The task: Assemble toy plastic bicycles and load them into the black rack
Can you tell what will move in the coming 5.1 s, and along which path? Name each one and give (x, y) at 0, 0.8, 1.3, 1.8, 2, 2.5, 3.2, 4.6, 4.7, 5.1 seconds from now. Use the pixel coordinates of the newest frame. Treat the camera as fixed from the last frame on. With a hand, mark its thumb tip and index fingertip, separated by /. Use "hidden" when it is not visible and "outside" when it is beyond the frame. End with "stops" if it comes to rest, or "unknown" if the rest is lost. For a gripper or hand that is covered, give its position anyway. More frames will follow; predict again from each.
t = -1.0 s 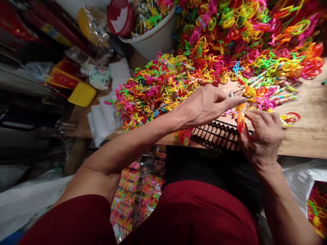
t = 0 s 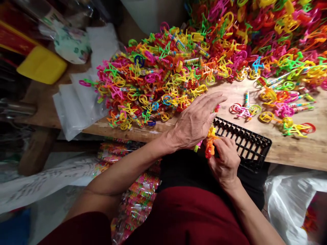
pink toy bicycle: (244, 110) (244, 110) (243, 109) (247, 100) (250, 116) (235, 125) (224, 118) (221, 121) (221, 121) (219, 121)
left hand: (214, 114)/(230, 101) (210, 137)/(213, 132) (209, 145)/(227, 117) (202, 139)/(225, 115) (206, 139)/(226, 114) (216, 111)/(223, 94) (212, 109)/(220, 103) (217, 109)/(226, 109) (213, 109)/(220, 111) (213, 108)/(224, 106)
right hand: (210, 145)/(206, 140) (207, 142)/(202, 142) (252, 103)/(241, 102) (250, 105)/(256, 107) (251, 125)/(250, 122) (227, 124)/(225, 126) (218, 121)/(215, 122) (217, 123)/(215, 128) (217, 123)/(215, 128) (214, 126)/(214, 129)

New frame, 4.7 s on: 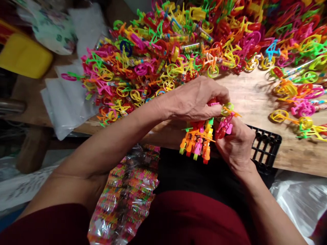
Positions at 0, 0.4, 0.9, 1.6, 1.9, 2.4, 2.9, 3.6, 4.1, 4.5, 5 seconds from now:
pink toy bicycle: (226, 122) (222, 121) (217, 124) (217, 120) (226, 115) (227, 111) (227, 111) (225, 117) (229, 116) stops
left hand: (217, 107)/(225, 110) (216, 106)/(230, 104) unknown
right hand: (220, 124)/(218, 130) (217, 127)/(217, 132) (216, 126)/(210, 124) (218, 128)/(213, 126) (226, 126)/(219, 113) (235, 106)/(231, 93) (229, 106)/(225, 95) (233, 111)/(226, 102) (211, 148)/(208, 144) (212, 142)/(207, 144) (224, 129)/(215, 117)

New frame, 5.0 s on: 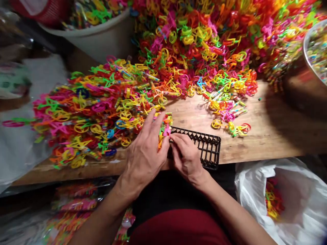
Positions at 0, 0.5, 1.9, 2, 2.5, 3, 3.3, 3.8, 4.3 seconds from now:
yellow toy bicycle: hidden hidden hidden hidden hidden (160, 122) (175, 134) (179, 164) (169, 172)
left hand: (168, 136)/(166, 111) (162, 142)/(160, 119) (173, 130)/(174, 114) (172, 131)/(173, 115) (159, 145)/(163, 128) (150, 150)/(156, 138) (154, 144)/(157, 132) (150, 142)/(159, 138) (149, 143)/(159, 139)
right hand: (175, 145)/(165, 137) (249, 118)/(243, 114) (232, 108)/(231, 109) (230, 111)/(230, 111) (235, 104)/(236, 106) (164, 118)/(169, 123) (180, 138)/(179, 140) (175, 169)/(164, 167) (173, 176)/(160, 176)

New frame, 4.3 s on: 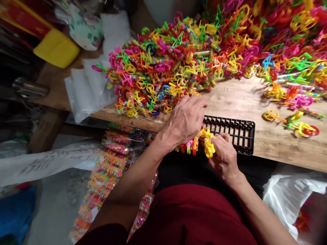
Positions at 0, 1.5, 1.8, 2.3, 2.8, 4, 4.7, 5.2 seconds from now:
yellow toy bicycle: (207, 142) (201, 140) (201, 140) (204, 139) (202, 140) (204, 136) stops
orange toy bicycle with green handlebar: hidden hidden (204, 78) (230, 104) (226, 115) hidden (205, 118) (205, 117)
left hand: (201, 109)/(206, 110) (207, 131)/(208, 131) (206, 132)/(207, 132) (207, 132)/(205, 133) (206, 132)/(204, 133) (206, 129)/(222, 106) (203, 129)/(222, 106) (204, 130)/(209, 113)
right hand: (210, 147)/(199, 142) (210, 97)/(207, 95) (200, 91)/(198, 92) (235, 108)/(237, 110) (225, 123)/(216, 117) unknown

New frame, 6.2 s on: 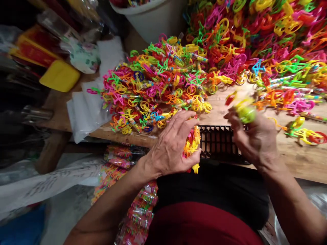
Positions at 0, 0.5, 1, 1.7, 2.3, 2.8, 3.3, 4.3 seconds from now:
yellow toy bicycle with lime and red wheels: (242, 108) (216, 151) (209, 158) (206, 161) (203, 161) stops
green toy bicycle with pink handlebar: hidden hidden hidden hidden hidden (197, 79) (196, 77) (222, 130)
left hand: (195, 148)/(203, 124) (197, 149)/(205, 134) (199, 149)/(206, 132) (201, 158)/(214, 143) (200, 157)/(204, 147) (203, 151)/(203, 149) stops
right hand: (232, 120)/(227, 119) (210, 155)/(203, 150) (210, 160)/(201, 155) (206, 161)/(199, 153) (207, 159)/(200, 153) (219, 141)/(210, 137) (202, 88)/(201, 93) (223, 139)/(218, 136)

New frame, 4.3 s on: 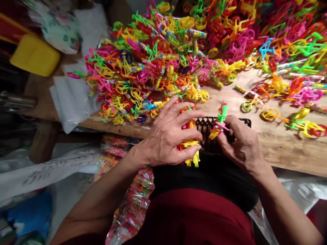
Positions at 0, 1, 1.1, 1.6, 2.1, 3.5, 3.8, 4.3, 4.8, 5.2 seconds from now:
green toy bicycle with pink handlebar: (220, 121) (218, 122) (224, 136) (211, 119) (204, 124) (198, 118) (198, 120) (191, 113) stops
orange toy bicycle with lime wheel: (255, 98) (255, 98) (255, 98) (255, 98) (255, 98) (255, 98) (255, 98) (253, 86) (206, 128) (209, 130)
left hand: (198, 144)/(200, 140) (199, 145)/(200, 141) (199, 145)/(199, 141) (199, 145)/(200, 140) (198, 144)/(199, 137) (198, 142)/(204, 130) (198, 142)/(203, 133) (199, 143)/(204, 132) (190, 134)/(197, 123) (192, 135)/(196, 122)
right hand: (220, 131)/(215, 128) (221, 135)/(221, 132) (221, 137)/(224, 134) (209, 125)/(203, 127) (206, 126)/(202, 129) (205, 126)/(202, 112) (203, 128)/(196, 108) (245, 85)/(243, 90) (219, 134)/(215, 129) (219, 137)/(216, 133)

